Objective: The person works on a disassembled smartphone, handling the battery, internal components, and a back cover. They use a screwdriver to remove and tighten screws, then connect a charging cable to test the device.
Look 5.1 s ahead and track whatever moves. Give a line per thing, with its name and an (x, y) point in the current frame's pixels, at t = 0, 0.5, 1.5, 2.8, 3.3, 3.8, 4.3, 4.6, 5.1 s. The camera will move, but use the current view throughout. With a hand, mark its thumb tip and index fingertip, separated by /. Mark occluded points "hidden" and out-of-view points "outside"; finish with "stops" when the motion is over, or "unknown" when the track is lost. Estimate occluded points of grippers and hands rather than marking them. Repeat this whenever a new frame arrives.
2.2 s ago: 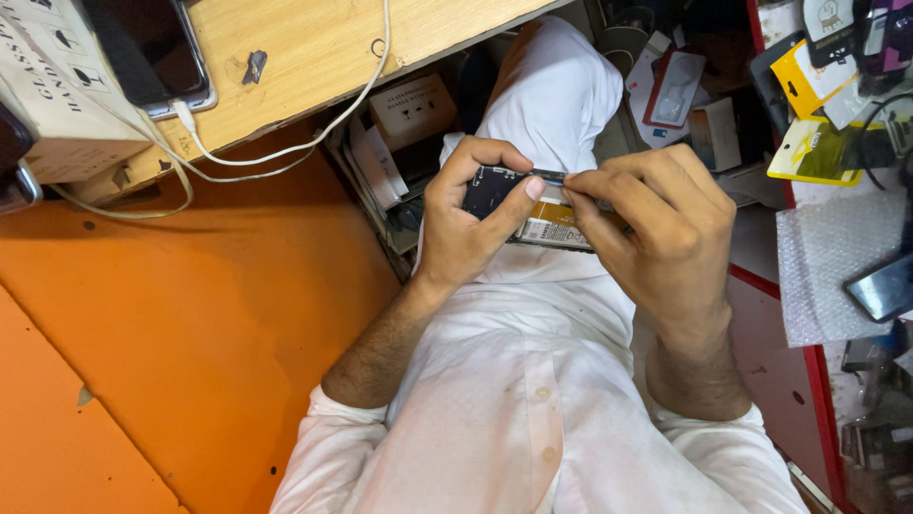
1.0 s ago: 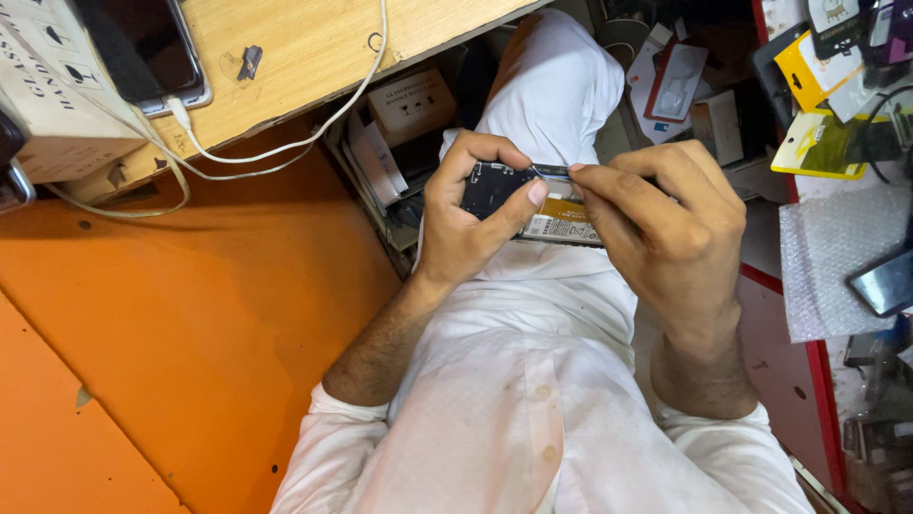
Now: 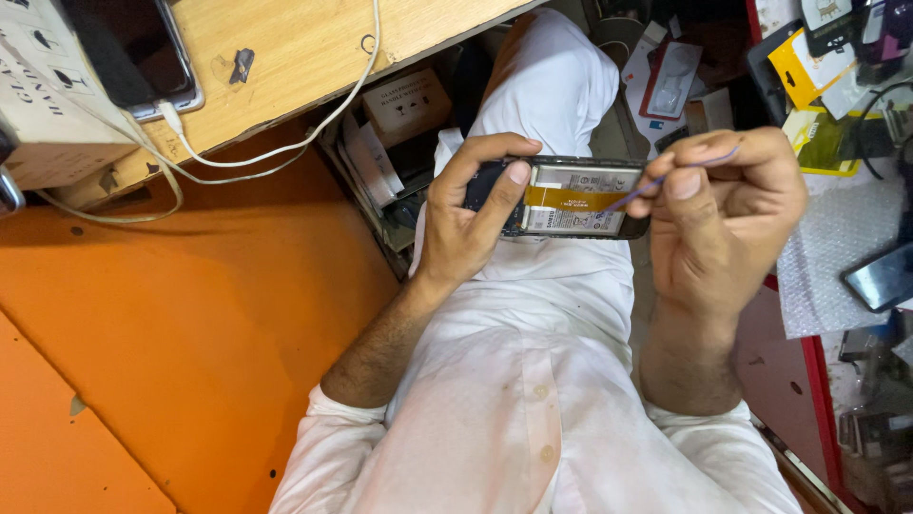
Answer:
opened smartphone with exposed battery: (556, 196) (553, 190) (485, 133) (728, 131) (713, 69) (674, 19) (640, 2) outside (624, 3)
thin blue antenna cable: (662, 180) (586, 159) (505, 78) (843, 80) outside outside outside outside outside
left hand: (525, 174)/(529, 154) (529, 171)/(529, 166) (444, 101)/(446, 66) (715, 109)/(706, 50) (712, 44)/outside outside outside outside outside
right hand: (670, 165)/(689, 161) (622, 157)/(638, 149) (550, 103)/(538, 70) (821, 106)/(857, 72) (790, 31)/outside outside outside outside outside

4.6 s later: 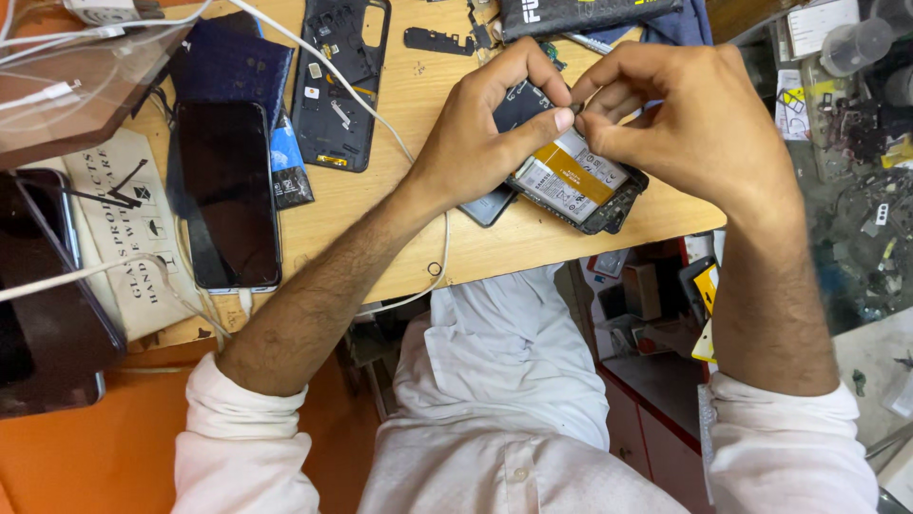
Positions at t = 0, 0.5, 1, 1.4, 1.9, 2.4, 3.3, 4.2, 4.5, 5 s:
opened smartphone with exposed battery: (562, 157) (557, 160) (550, 160) (562, 156) (583, 157) (573, 154) (563, 165) (572, 175) (561, 170) (562, 168)
thin blue antenna cable: (588, 103) (590, 115) (592, 127) (594, 137) (607, 132) (621, 127) (615, 118) stops
left hand: (566, 118)/(554, 104) (567, 123)/(557, 107) (567, 120)/(558, 105) (570, 117)/(555, 104) (587, 132)/(572, 102) (577, 107)/(557, 88) (573, 101)/(558, 99) stops
right hand: (592, 119)/(588, 100) (594, 135)/(592, 117) (590, 146)/(595, 117) (609, 142)/(603, 120) (633, 150)/(622, 129) (634, 132)/(652, 125) (611, 167)/(621, 150) (608, 151)/(624, 137) (596, 182)/(607, 157) (610, 189)/(608, 160)

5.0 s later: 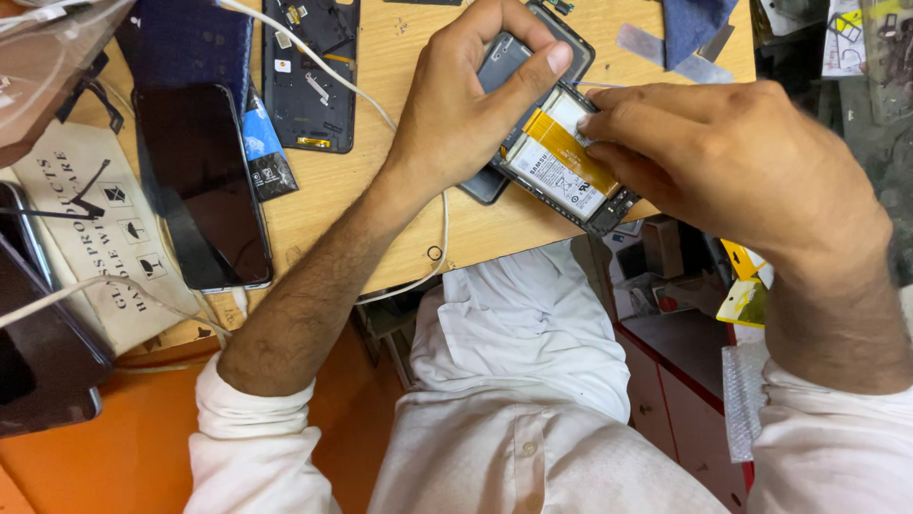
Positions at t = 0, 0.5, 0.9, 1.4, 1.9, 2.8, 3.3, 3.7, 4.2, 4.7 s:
opened smartphone with exposed battery: (553, 140) (545, 146) (553, 155) (553, 148) (561, 166) (556, 182) (555, 188) (550, 184) (552, 186) (556, 143)
left hand: (559, 62)/(544, 61) (562, 66)/(542, 65) (565, 76)/(547, 73) (566, 72)/(546, 69) (572, 84)/(556, 81) (577, 95)/(563, 90) (579, 106)/(564, 98) (577, 103)/(562, 97) (579, 107)/(566, 102) (574, 69)/(555, 63)
right hand: (608, 161)/(605, 128) (601, 161)/(613, 144) (598, 160)/(613, 140) (594, 165)/(604, 144) (599, 168)/(585, 153) (603, 172)/(579, 159) (603, 182)/(588, 174) (604, 176)/(583, 164) (603, 181)/(585, 166) (607, 141)/(616, 115)

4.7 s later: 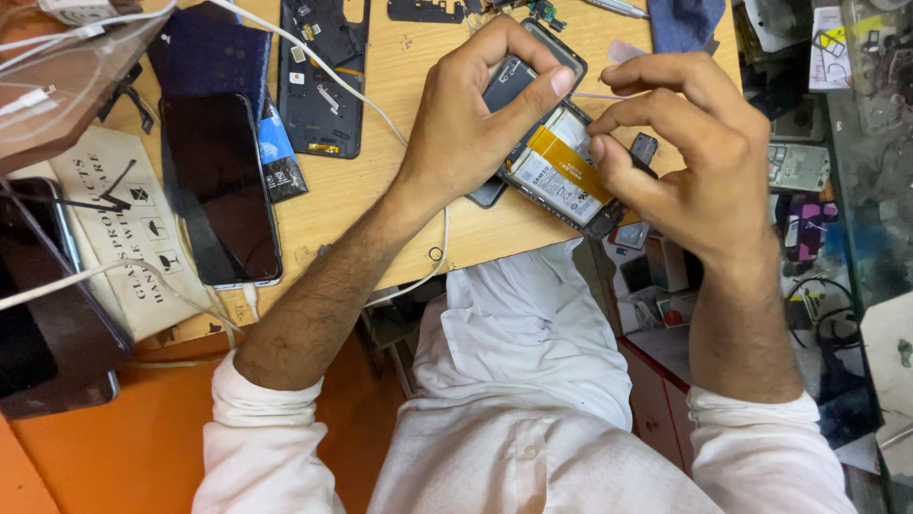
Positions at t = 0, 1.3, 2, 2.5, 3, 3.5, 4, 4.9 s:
opened smartphone with exposed battery: (551, 148) (569, 173) (557, 167) (555, 175) (555, 176) (555, 172) (554, 174) (548, 165)
left hand: (565, 80)/(548, 75) (579, 116)/(561, 109) (571, 97)/(557, 93) (569, 98)/(557, 94) (570, 98)/(560, 96) (565, 97)/(557, 91) (565, 96)/(556, 90) (559, 88)/(547, 83)
right hand: (598, 145)/(604, 121) (608, 135)/(616, 130) (613, 177)/(598, 159) (601, 180)/(591, 168) (607, 179)/(591, 168) (608, 177)/(591, 165) (607, 179)/(592, 168) (603, 165)/(595, 153)

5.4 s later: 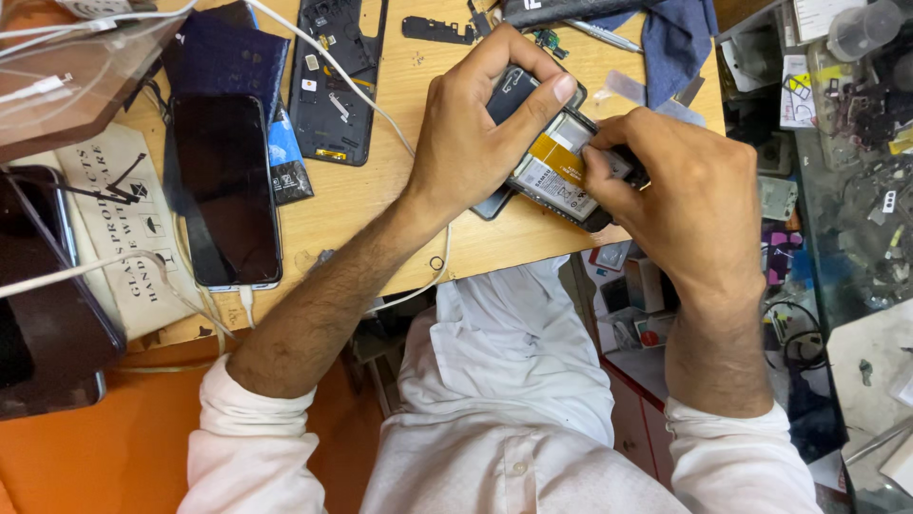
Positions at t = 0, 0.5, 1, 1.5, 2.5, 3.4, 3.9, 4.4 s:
opened smartphone with exposed battery: (553, 151) (550, 153) (547, 149) (549, 145) (564, 167) (571, 197) (564, 235) (568, 219)
left hand: (565, 85)/(547, 81) (561, 85)/(545, 81) (557, 84)/(542, 81) (558, 80)/(538, 76) (580, 112)/(560, 100) (588, 134)/(573, 130) (578, 166)/(571, 159) (578, 135)/(558, 135)
right hand: (586, 155)/(606, 145) (588, 153)/(610, 147) (580, 138)/(607, 145) (575, 145)/(594, 142) (630, 131)/(646, 100) (626, 168)/(621, 162) (618, 202)/(626, 188) (705, 174)/(721, 163)

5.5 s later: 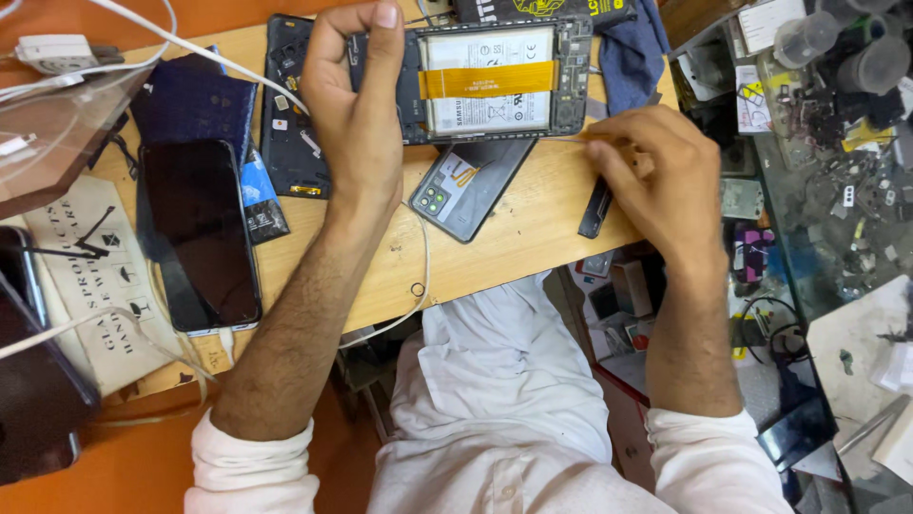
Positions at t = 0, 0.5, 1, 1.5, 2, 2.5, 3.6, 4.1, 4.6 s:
opened smartphone with exposed battery: (468, 81) (440, 80) (502, 157) (519, 162) (522, 152) (519, 154) (511, 156) (506, 154) (513, 158)
thin blue antenna cable: (573, 138) (618, 125) (691, 104) (529, 112) (528, 103) (530, 100) (540, 109) (546, 103) (565, 120)
left hand: (388, 25)/(392, 39) (390, 31)/(400, 33) (480, 84)/(474, 87) (476, 94)/(484, 99) (493, 108)/(488, 102) (508, 113)/(485, 102) (513, 126)/(490, 109) stops
right hand: (599, 146)/(605, 134) (612, 116)/(620, 104) (600, 124)/(623, 104) (559, 127)/(570, 118) (567, 125)/(575, 112) (563, 134)/(570, 119) (563, 138)/(568, 120) (559, 145)/(584, 131) (598, 161)/(623, 148)

